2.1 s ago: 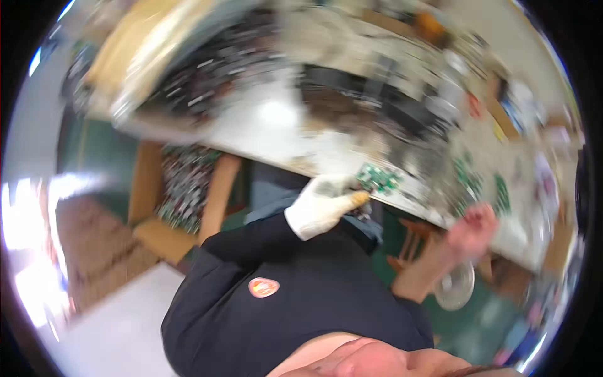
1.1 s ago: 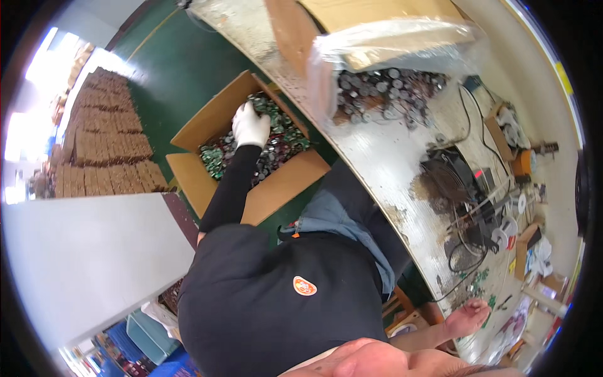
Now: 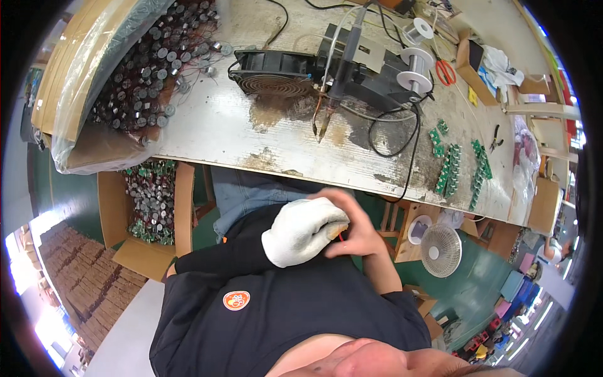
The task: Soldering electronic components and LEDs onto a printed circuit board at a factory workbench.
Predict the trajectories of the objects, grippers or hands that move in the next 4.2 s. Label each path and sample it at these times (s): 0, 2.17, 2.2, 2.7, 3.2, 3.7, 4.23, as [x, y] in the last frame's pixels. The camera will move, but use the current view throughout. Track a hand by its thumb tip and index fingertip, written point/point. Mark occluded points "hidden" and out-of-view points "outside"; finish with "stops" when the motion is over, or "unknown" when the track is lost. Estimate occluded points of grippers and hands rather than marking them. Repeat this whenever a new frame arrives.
small green circuit board with wires attached: hidden [331, 169] [330, 168] [327, 147] stops
left hand: [338, 226]/[343, 220] [301, 156]/[299, 157] [300, 154]/[298, 156] [307, 148]/[306, 151] stops
right hand: [325, 255]/[323, 194] [339, 176]/[341, 160] [339, 175]/[342, 159] [330, 157]/[338, 144] unknown

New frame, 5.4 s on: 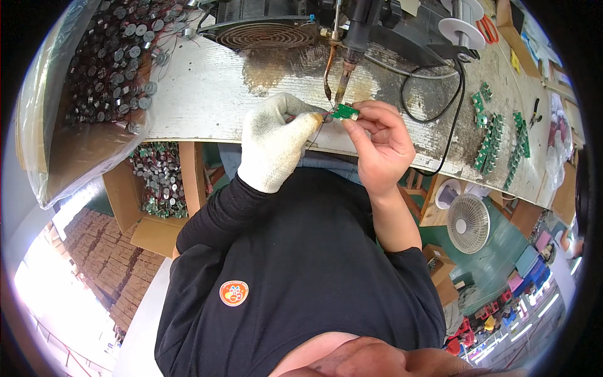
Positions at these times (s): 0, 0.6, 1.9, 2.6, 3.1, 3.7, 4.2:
small green circuit board with wires attached: [345, 112] [340, 127] hidden hidden hidden hidden hidden
small green circuit board: hidden hidden hidden [485, 105] [481, 102] [386, 131] [353, 125]
round silver component with wire leads: hidden hidden hidden hidden [190, 89] [289, 128] hidden
left hand: [315, 113]/[314, 122] [304, 141]/[303, 145] [148, 142]/[135, 135] [100, 97]/[99, 96] [178, 88]/[175, 74] [284, 109]/[289, 105] [308, 115]/[304, 111]
right hand: [348, 125]/[363, 109] [345, 139]/[358, 125] [293, 197]/[283, 178] [451, 150]/[460, 139] [470, 109]/[486, 103] [383, 135]/[386, 124] [353, 137]/[359, 113]

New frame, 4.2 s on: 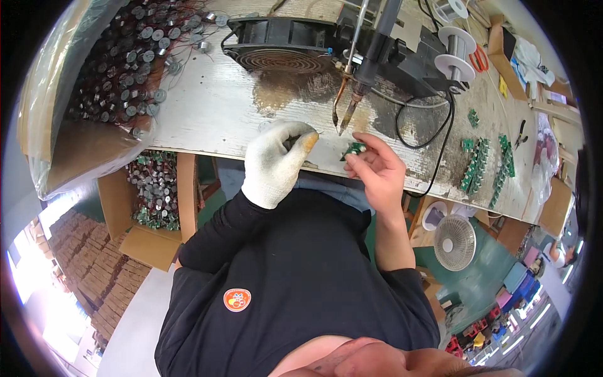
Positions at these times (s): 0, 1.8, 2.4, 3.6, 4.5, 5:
small green circuit board: [353, 150] hidden [344, 143] [350, 133] stops
left hand: [312, 138]/[308, 135] [317, 137]/[318, 139] [322, 135]/[323, 137] [194, 83]/[179, 78] [183, 81]/[179, 86] [194, 93]/[181, 87]

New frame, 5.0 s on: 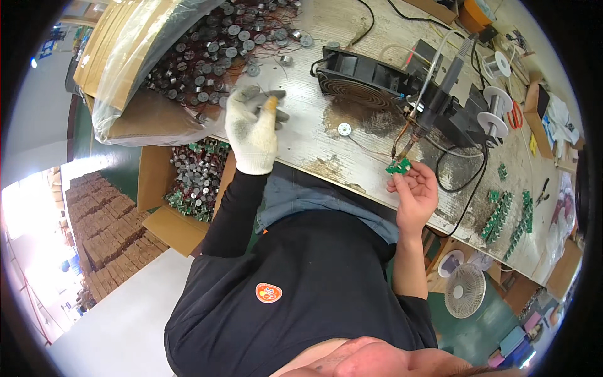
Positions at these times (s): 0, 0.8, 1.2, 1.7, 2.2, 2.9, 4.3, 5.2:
small green circuit board: [399, 167] [393, 167] [398, 166] [400, 166] [396, 170] [398, 168] [418, 142] [418, 142]
small green circuit board: [494, 196] [494, 196] [494, 196] [494, 196] [494, 196] [494, 196] [494, 196] [486, 183]
round silver component with wire leads: [344, 129] [342, 128] [348, 129] [356, 131] [364, 121] stops
round silver component with wire leads: hidden hidden hidden hidden hidden [374, 185] hidden [354, 124]
left hand: [273, 99]/[260, 90] [373, 163]/[373, 165] [374, 162]/[375, 164] [373, 161]/[374, 162] [375, 165]/[375, 167] [378, 169]/[375, 169] [322, 137]/[320, 118] [285, 60]/[281, 47]
right hand: [398, 177]/[411, 163] [391, 181]/[406, 162] [396, 181]/[412, 164] [397, 180]/[413, 163] [393, 184]/[408, 165] [395, 182]/[411, 162] [437, 175]/[452, 165] [482, 190]/[488, 185]

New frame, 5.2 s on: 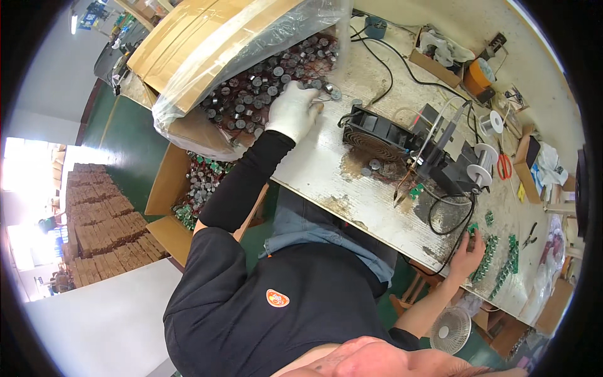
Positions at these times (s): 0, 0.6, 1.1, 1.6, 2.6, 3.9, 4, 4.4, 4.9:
small green circuit board: [473, 228] [473, 223] [429, 231] [380, 227] [389, 216] [400, 207] [400, 207] [399, 209] [396, 210]
round silver component with wire leads: hidden hidden [317, 156] [346, 191] [349, 188] hidden hidden hidden hidden
left hand: [318, 108]/[315, 96] [319, 105]/[317, 100] [334, 181]/[335, 174] [371, 219]/[374, 214] [376, 208]/[374, 211] [378, 200]/[379, 205] [378, 200]/[379, 204] [373, 204]/[374, 205] [376, 206]/[377, 208]
right hand: [470, 235]/[476, 231] [467, 230]/[471, 226] [425, 240]/[439, 226] [378, 238]/[389, 218] [389, 227]/[397, 208] [397, 219]/[410, 205] stops

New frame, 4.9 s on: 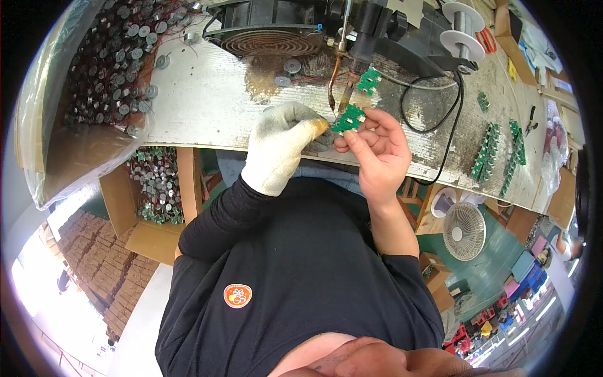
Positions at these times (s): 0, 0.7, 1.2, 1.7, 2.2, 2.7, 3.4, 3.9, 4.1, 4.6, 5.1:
round silver component with wire leads: [191, 38] [191, 38] [191, 38] [191, 38] [172, 102] [258, 126] [307, 156] [310, 156] [311, 156] [310, 157] hidden
left hand: [316, 123]/[319, 124] [317, 120]/[323, 124] [312, 120]/[316, 122] [175, 49]/[174, 35] [165, 81]/[163, 77] [229, 104]/[233, 95] [322, 124]/[318, 127] [322, 120]/[320, 124] [320, 118]/[320, 124] [318, 122]/[318, 127] [323, 125]/[320, 128]

